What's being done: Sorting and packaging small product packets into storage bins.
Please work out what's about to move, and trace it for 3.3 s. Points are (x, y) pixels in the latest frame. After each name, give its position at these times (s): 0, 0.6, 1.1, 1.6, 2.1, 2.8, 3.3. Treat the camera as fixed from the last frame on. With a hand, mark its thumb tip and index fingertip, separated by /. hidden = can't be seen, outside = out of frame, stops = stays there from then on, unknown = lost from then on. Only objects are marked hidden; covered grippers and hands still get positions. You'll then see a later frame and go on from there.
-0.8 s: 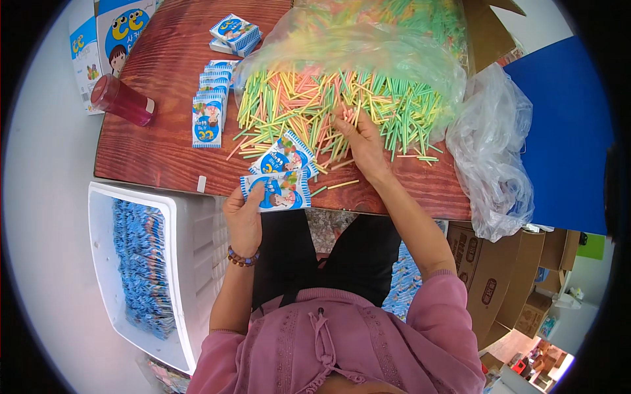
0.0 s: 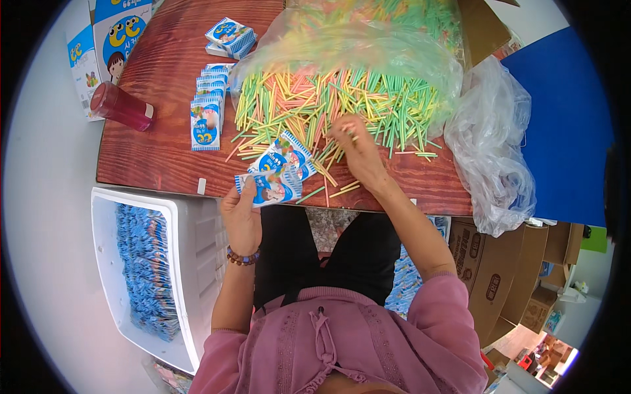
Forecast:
blue and white candy packet: (268, 187) (302, 150) (310, 153) (313, 151) (276, 151) (263, 166) (271, 166)
bunch of colored candy sticks: (341, 144) (379, 119) (364, 129) (352, 135) hidden hidden hidden
a few yellow candy sticks: (345, 189) (345, 189) (345, 189) (345, 189) (345, 189) (344, 189) (345, 171)
left hand: (250, 182)/(257, 175) (280, 146)/(292, 145) (288, 148)/(302, 146) (290, 148)/(300, 145) (254, 152)/(272, 148) (244, 164)/(258, 158) (251, 164)/(266, 157)
right hand: (336, 132)/(337, 130) (392, 105)/(385, 104) (366, 117)/(357, 116) (352, 124)/(337, 118) (357, 157)/(355, 146) (352, 180)/(354, 171) (353, 173)/(354, 167)

